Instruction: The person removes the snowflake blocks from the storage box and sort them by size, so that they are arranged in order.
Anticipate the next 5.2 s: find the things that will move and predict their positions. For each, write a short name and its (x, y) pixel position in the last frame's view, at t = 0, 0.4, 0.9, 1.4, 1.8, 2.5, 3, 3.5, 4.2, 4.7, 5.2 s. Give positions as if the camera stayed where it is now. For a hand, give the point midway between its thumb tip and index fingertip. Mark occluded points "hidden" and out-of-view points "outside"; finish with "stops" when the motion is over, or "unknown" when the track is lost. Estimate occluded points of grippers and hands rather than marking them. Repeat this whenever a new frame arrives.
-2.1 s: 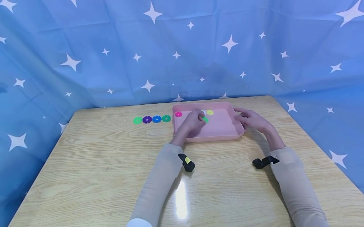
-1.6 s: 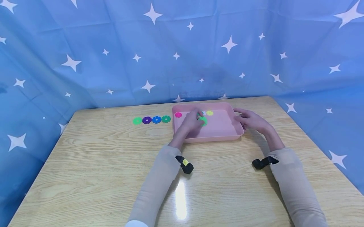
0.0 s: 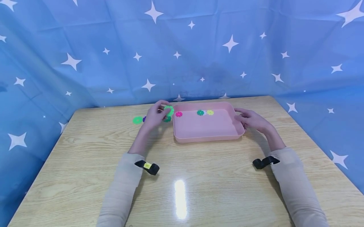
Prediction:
light green snowflake block: (169, 111) (155, 112) (138, 115) (126, 119) (126, 120) (129, 121) stops
left hand: (174, 107) (161, 108) (143, 111) (130, 117) (130, 118) (132, 119) (131, 117) (147, 111) (179, 109) (195, 112) (196, 112)

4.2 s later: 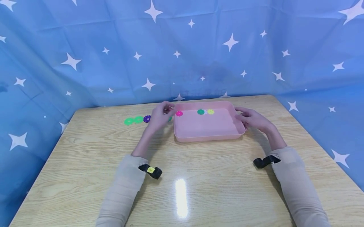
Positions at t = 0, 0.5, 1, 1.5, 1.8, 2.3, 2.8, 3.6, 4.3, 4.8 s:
pink snowflake block: (179, 113) hidden hidden hidden (194, 122) (196, 122) (194, 112) (165, 108) (135, 113) (121, 118)
left hand: (180, 108) (196, 112) (196, 111) (199, 118) (198, 119) (200, 121) (199, 110) (169, 106) (140, 110) (125, 115)

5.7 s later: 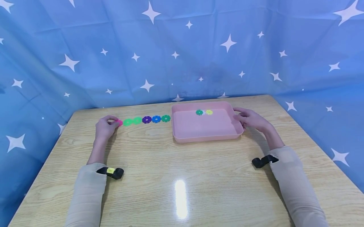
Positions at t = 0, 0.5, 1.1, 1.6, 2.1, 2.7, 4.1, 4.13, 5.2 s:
left hand: (123, 121) (122, 121) (127, 114) (146, 113) (168, 111) (195, 113) (205, 115) (204, 115) (202, 113)

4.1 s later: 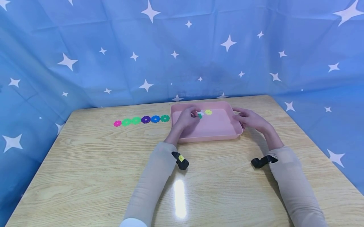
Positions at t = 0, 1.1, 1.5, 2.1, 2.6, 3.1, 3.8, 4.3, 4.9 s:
small dark green snowflake block: (199, 115) (196, 115) (187, 111) (173, 108) (152, 111) (131, 115) (109, 122) stops
left hand: (204, 115) (201, 113) (193, 108) (176, 106) (156, 109) (135, 112) (111, 120) stops

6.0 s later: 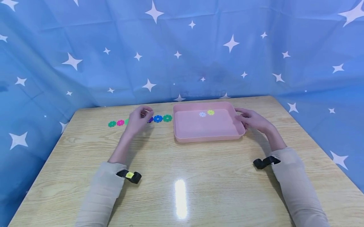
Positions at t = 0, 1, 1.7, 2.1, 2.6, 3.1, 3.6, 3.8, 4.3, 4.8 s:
white snowflake block: (203, 114) (203, 114) (203, 114) (203, 114) (202, 118) (200, 119) (193, 116) (188, 114) (172, 110) (152, 110)
left hand: (157, 112) (198, 115) (208, 113) (209, 113) (207, 117) (205, 118) (197, 114) (192, 112) (176, 108) (155, 108)

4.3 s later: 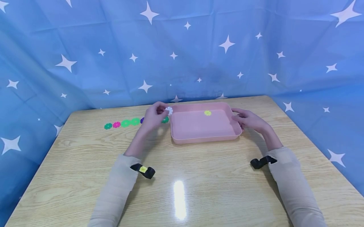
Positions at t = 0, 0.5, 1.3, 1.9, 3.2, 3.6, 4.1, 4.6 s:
white snowflake block: (169, 111) (148, 111) (115, 117) (99, 125) stops
left hand: (173, 109) (151, 109) (118, 115) (101, 123) (101, 121) (111, 114) (132, 111) (156, 109)

